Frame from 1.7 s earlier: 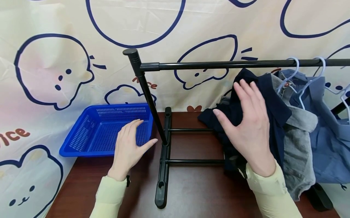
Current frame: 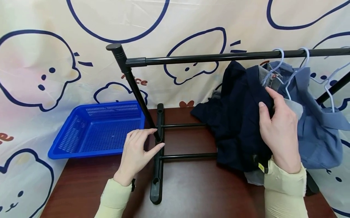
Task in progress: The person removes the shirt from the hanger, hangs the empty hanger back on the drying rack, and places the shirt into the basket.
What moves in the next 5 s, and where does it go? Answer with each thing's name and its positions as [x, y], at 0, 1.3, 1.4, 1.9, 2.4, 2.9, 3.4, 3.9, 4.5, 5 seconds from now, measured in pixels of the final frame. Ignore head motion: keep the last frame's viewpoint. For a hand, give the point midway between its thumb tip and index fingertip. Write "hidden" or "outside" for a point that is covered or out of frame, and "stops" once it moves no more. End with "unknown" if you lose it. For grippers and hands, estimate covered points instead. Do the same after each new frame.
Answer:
navy blue shirt: [240, 118] [230, 109] [224, 109] [217, 107] [208, 98] [191, 128] [184, 147] [181, 152] [183, 157] [182, 158]
light blue hanger: [265, 84] [260, 91] [260, 92] [267, 96] [284, 95] [232, 105] [201, 124] [194, 131] [186, 140] [182, 141]
left hand: [157, 137] [159, 131] [160, 129] [165, 124] [173, 124] [176, 149] [163, 156] [142, 151] [144, 138] [153, 147]
right hand: [261, 94] [262, 95] [261, 97] [270, 99] [284, 100] [240, 107] [207, 124] [199, 130] [191, 138] [185, 139]

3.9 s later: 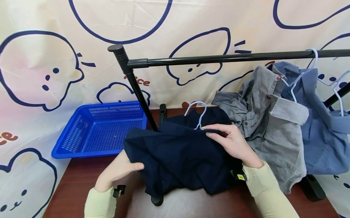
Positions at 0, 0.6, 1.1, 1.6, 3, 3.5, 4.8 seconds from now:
light blue hanger: [196, 133] [188, 141] [184, 143] [180, 141] [175, 141] [167, 136] [154, 132]
left hand: [144, 152] [146, 140] [155, 148] [152, 149] [163, 143] [154, 138] [146, 134]
right hand: [202, 132] [193, 139] [187, 141] [195, 136] [197, 141] [205, 140] [213, 137]

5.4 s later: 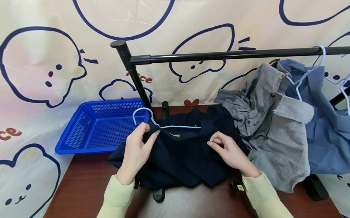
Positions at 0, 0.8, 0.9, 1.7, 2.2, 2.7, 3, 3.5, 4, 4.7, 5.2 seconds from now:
navy blue shirt: [183, 151] [184, 153] [184, 153] [185, 153] [186, 153] [188, 155] stops
light blue hanger: [161, 132] [165, 133] [167, 134] [167, 133] [169, 132] [178, 137] [181, 135] [178, 134] [184, 138] [189, 140] [193, 143]
left hand: [151, 133] [157, 135] [158, 136] [156, 135] [159, 132] [169, 136] [170, 133] [165, 132] [171, 134] [176, 137] [174, 137]
right hand: [206, 143] [214, 124] [210, 125] [219, 129] [208, 138] [196, 138] [204, 130] [228, 118] [204, 127] [184, 134] [189, 132]

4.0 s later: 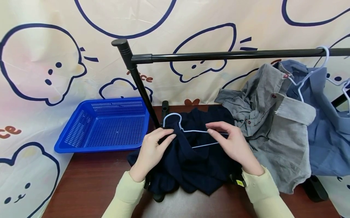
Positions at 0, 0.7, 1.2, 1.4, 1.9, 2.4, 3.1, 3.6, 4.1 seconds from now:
light blue hanger: [184, 137] [190, 140] [193, 143] [195, 142] [200, 141] [205, 139] [212, 139] [216, 138] [222, 136]
left hand: [171, 134] [177, 137] [174, 137] [172, 137] [170, 137] [168, 137] [167, 137] [166, 136] [164, 135]
right hand: [205, 127] [185, 133] [190, 132] [192, 130] [197, 128] [202, 125] [210, 123] [214, 122] [218, 121]

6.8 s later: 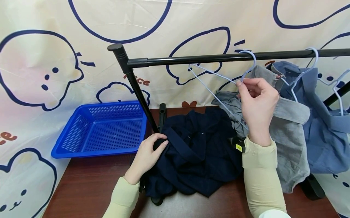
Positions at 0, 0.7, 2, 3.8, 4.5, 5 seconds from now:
navy blue shirt: [191, 154] [191, 154] [189, 154] [192, 141] [197, 139] [195, 138]
light blue hanger: [235, 97] [230, 104] stops
left hand: [164, 140] [164, 140] [165, 165] [171, 133] [184, 152] [186, 148]
right hand: [237, 81] [234, 82] [199, 134] [209, 123] [197, 134] [198, 134]

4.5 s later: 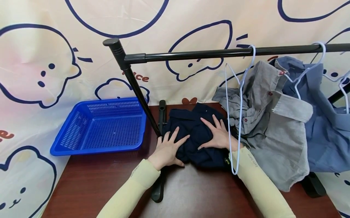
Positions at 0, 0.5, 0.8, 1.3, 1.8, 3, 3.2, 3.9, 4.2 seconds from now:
navy blue shirt: [197, 137] [196, 136] [196, 136] [196, 137] [192, 137] [154, 155] [140, 153] [98, 118] [89, 102]
left hand: [184, 150] [186, 145] [187, 146] [182, 136] [179, 128] [130, 144] [117, 144] [68, 112] [64, 93]
right hand: [198, 132] [198, 132] [199, 134] [198, 134] [193, 128] [154, 145] [143, 143] [109, 112] [102, 100]

